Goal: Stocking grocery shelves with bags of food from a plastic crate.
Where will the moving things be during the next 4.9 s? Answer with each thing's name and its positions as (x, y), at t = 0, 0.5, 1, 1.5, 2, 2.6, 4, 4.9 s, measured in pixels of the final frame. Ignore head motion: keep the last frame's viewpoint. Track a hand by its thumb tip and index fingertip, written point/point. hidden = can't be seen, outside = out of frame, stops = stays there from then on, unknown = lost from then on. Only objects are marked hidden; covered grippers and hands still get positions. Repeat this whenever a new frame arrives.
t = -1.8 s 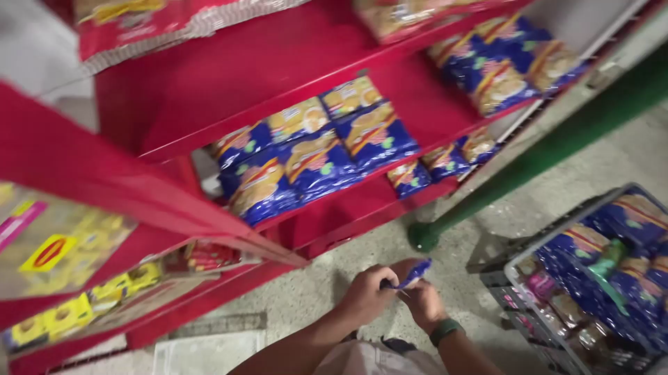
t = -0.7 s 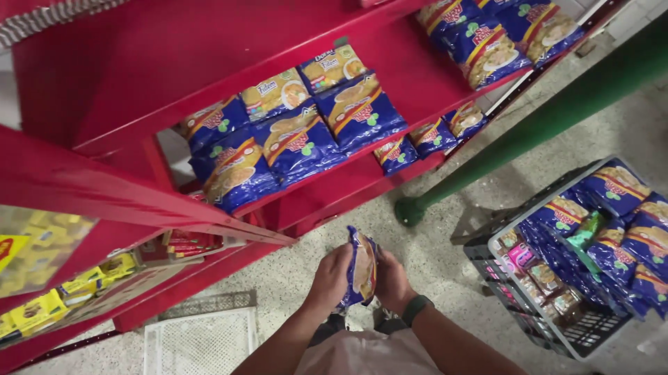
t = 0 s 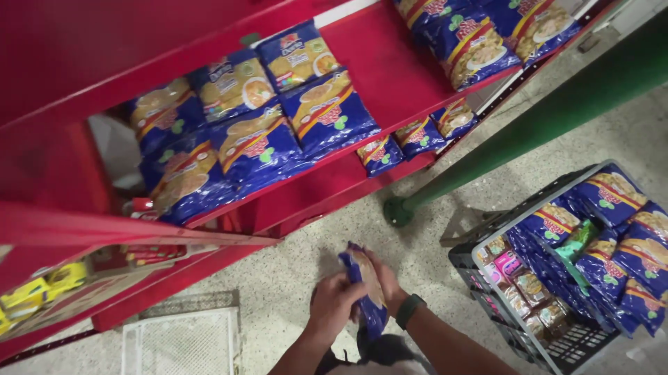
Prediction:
blue San Remo macaroni bag: (365, 286) (388, 280) (385, 271) (377, 236) (370, 239) (382, 220) (381, 200) (381, 190)
left hand: (369, 283)/(365, 294) (387, 279)/(384, 286) (386, 266)/(380, 273) (385, 238)/(381, 243) (361, 228)/(361, 228) (359, 206)/(376, 200) (388, 211)/(378, 197) (382, 201)/(371, 186)
right hand: (365, 248)/(350, 263) (395, 249)/(380, 260) (397, 240)/(370, 248) (396, 225)/(376, 224) (394, 230)/(372, 232) (401, 220)/(387, 221) (399, 201)/(385, 198) (401, 197)/(394, 194)

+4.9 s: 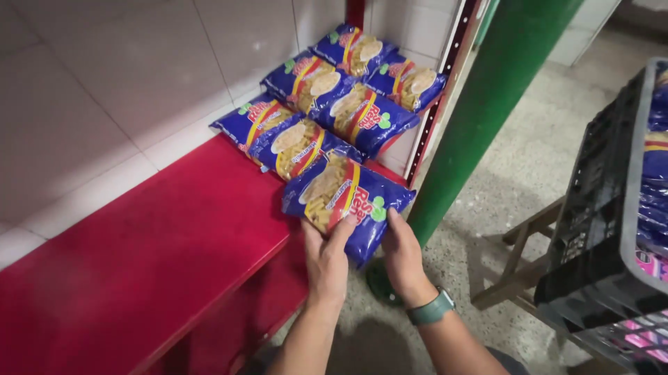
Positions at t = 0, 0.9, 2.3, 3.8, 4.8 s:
blue San Remo macaroni bag: (347, 201) (348, 152) (371, 103) (362, 116) (363, 115)
left hand: (356, 213)/(320, 197) (355, 166)/(301, 165) (375, 85)/(364, 66) (402, 98)/(377, 86) (480, 179)/(469, 147)
right hand: (393, 210)/(377, 211) (438, 103)/(548, 55) (446, 102)/(502, 70) (438, 109)/(500, 73) (490, 127)/(555, 70)

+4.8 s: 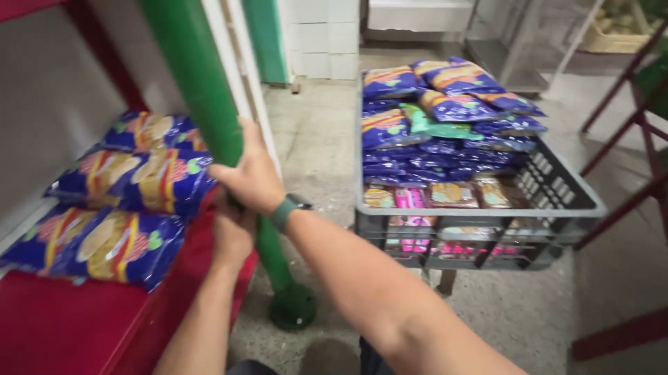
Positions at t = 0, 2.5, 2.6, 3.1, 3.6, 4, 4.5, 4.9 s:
blue San Remo noodle bag: (459, 78) (459, 78) (459, 78) (459, 78) (459, 78) (456, 76) (451, 78) (467, 67)
right hand: (209, 167)/(234, 112) (656, 191)/outside (662, 158)/(654, 180) (616, 139)/(600, 144) (572, 18)/(563, 27) (497, 21)/(507, 40) (488, 15)/(490, 30) outside

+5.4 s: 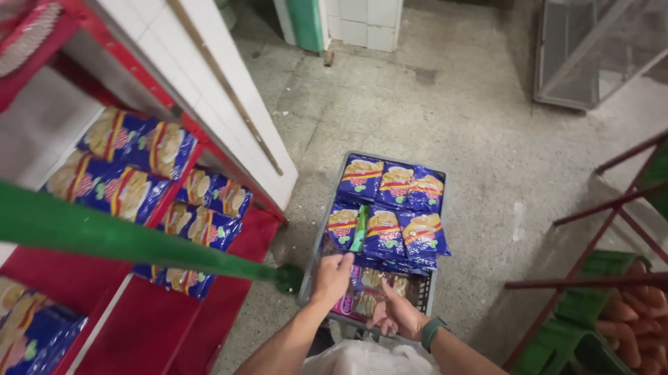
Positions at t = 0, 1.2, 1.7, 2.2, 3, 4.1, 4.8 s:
blue San Remo noodle bag: (357, 277) (288, 347) outside outside outside outside outside
left hand: (353, 254)/(343, 275) outside outside outside outside outside outside
right hand: (384, 278)/(360, 299) (287, 331)/(271, 367) outside outside/(178, 373) outside outside outside

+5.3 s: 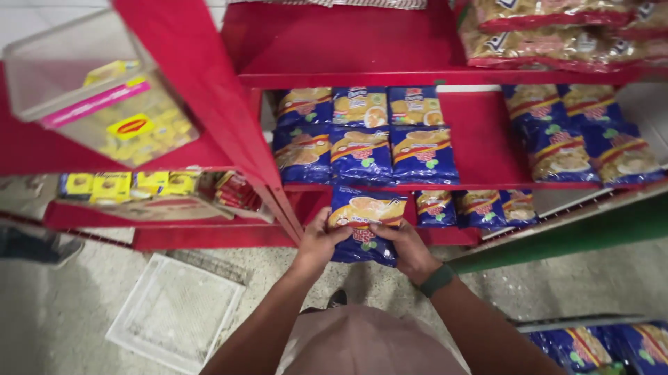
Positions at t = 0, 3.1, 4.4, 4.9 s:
blue San Remo noodle bag: (365, 224) (295, 99) (301, 99) (305, 102)
right hand: (363, 224)/(364, 214) (288, 107)/(295, 85) (295, 129)/(296, 108) (341, 169)/(338, 153)

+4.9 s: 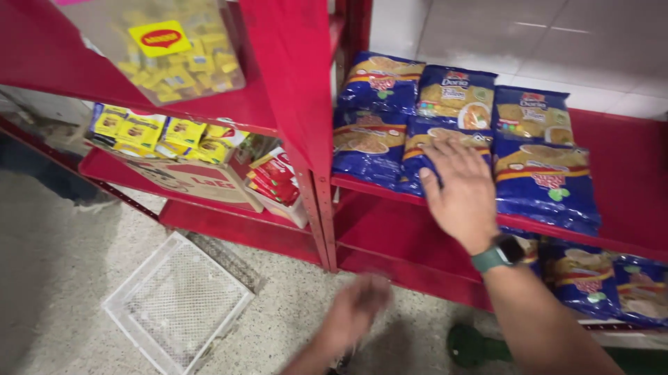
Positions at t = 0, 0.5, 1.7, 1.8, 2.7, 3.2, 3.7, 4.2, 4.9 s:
left hand: (374, 285)/(384, 285) (454, 165)/(459, 139) (475, 193)/(455, 146) (472, 193)/(455, 145) (558, 345)/(567, 331) outside outside outside outside
right hand: (422, 170)/(423, 145) (439, 194)/(448, 159) (478, 335)/(473, 294) outside/(482, 348) outside/(525, 357) outside outside outside outside

